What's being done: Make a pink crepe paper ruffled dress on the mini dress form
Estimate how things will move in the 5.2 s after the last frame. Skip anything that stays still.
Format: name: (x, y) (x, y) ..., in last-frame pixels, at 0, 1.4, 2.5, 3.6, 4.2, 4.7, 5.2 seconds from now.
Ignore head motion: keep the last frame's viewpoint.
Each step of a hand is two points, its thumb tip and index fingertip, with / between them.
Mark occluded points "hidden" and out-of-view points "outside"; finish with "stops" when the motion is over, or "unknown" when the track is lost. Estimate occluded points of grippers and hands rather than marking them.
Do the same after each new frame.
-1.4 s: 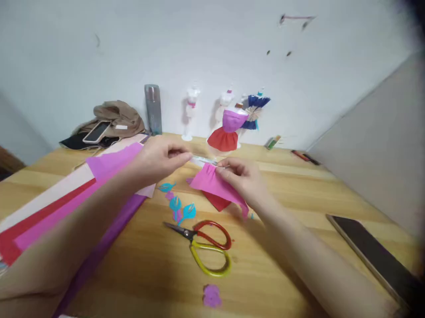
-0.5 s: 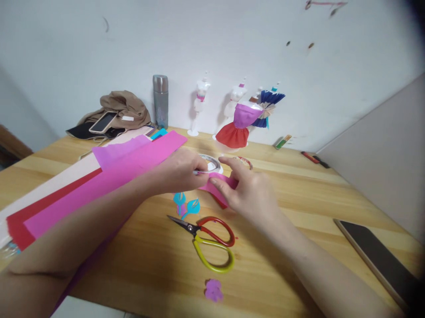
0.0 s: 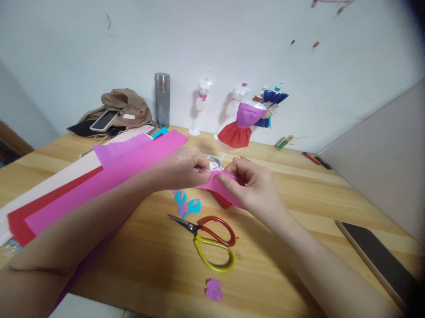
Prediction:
left hand: (200, 173)/(191, 172) (200, 173)/(190, 172) (200, 175)/(192, 174) (201, 175)/(195, 181) (199, 174)/(191, 175) stops
right hand: (219, 174)/(230, 184) (217, 178)/(222, 189) (220, 174)/(228, 186) (220, 172)/(234, 184) (218, 175)/(227, 185) (215, 176)/(225, 183) (215, 176)/(227, 181)

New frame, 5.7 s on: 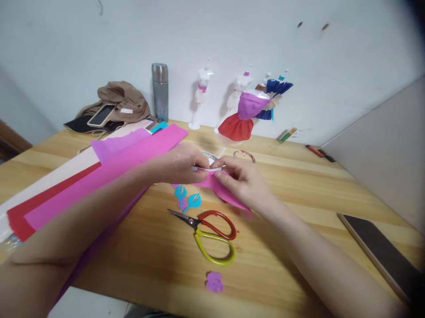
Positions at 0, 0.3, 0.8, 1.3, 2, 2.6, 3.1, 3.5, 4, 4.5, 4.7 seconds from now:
pink pleated crepe paper skirt piece: (212, 182) (216, 171) (225, 162) (224, 165) (211, 185) (214, 175) stops
left hand: (201, 169)/(191, 176) (208, 138)/(204, 139) (224, 171)/(218, 173) (197, 183)/(182, 186) (208, 173)/(194, 180) (208, 166)/(194, 171) (208, 166)/(192, 169) (206, 167)/(190, 170) (207, 169)/(192, 173) (203, 167)/(190, 170) (203, 168)/(190, 169)
right hand: (213, 174)/(212, 174) (218, 162)/(221, 163) (227, 154)/(230, 158) (226, 156)/(228, 158) (214, 174)/(208, 174) (220, 165)/(224, 160) (217, 170)/(230, 177) (215, 170)/(226, 180) (217, 168)/(226, 178) stops

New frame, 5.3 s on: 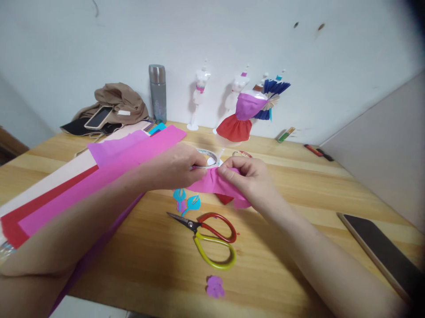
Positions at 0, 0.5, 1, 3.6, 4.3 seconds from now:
left hand: (199, 170)/(188, 171) (200, 169)/(187, 171) (201, 171)/(189, 174) (209, 165)/(195, 172) (213, 169)/(188, 171)
right hand: (215, 168)/(227, 181) (216, 172)/(222, 182) (218, 171)/(225, 180) (223, 158)/(216, 154) (214, 177)/(222, 183)

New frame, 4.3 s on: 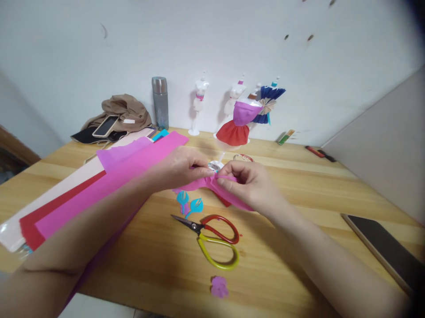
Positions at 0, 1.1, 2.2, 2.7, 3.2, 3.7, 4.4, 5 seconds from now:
pink pleated crepe paper skirt piece: (212, 183) (213, 185) (220, 166) (209, 183) (218, 166) (221, 166) (206, 189) (208, 186)
left hand: (214, 172)/(191, 174) (215, 177)/(197, 183) (224, 181)/(220, 189) (202, 153)/(201, 164) unknown
right hand: (214, 179)/(222, 185) (208, 180)/(213, 175) (227, 157)/(230, 162) (212, 173)/(217, 176) (222, 159)/(228, 163) (225, 157)/(229, 163) (209, 179)/(209, 176) (210, 176)/(210, 168)

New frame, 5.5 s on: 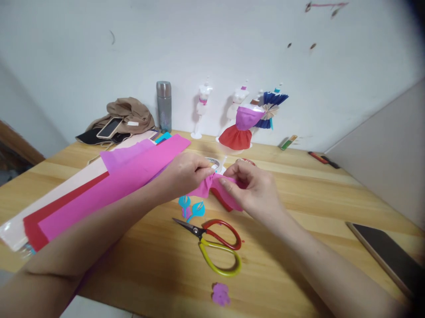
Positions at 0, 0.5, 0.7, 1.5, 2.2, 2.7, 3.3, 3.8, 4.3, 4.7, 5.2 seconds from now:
pink pleated crepe paper skirt piece: (212, 184) (215, 185) (215, 185) (216, 187) (209, 199) (211, 204) (218, 192) (216, 181) (218, 185) stops
left hand: (210, 170)/(195, 177) (214, 172)/(200, 181) (214, 173)/(202, 181) (214, 176)/(204, 184) (216, 184)/(195, 183) (221, 186)/(201, 193) (208, 181)/(203, 190) (207, 174)/(195, 177) (211, 176)/(200, 183) stops
right hand: (218, 177)/(227, 183) (218, 177)/(227, 187) (219, 177)/(229, 188) (218, 178)/(234, 185) (215, 188)/(220, 188) (218, 189)/(220, 189) (216, 183)/(212, 175) (219, 175)/(227, 173) (218, 180)/(229, 188) (216, 183)/(224, 191) (218, 180)/(226, 185)

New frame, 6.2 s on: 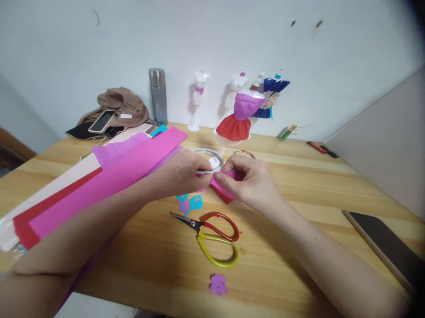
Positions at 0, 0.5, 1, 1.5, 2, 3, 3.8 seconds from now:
pink pleated crepe paper skirt piece: (215, 182) (215, 186) (217, 163) (220, 157) (219, 162) (219, 160) (209, 178)
left hand: (206, 173)/(192, 178) (208, 175)/(196, 183) (174, 122)/(182, 134) (231, 174)/(226, 179) (227, 185)/(225, 194) (216, 163)/(211, 173) (203, 151)/(199, 160)
right hand: (218, 174)/(229, 181) (215, 176)/(214, 176) (225, 157)/(230, 161) (230, 152)/(231, 159) (226, 153)/(230, 158) (226, 153)/(229, 158) (212, 168)/(217, 170)

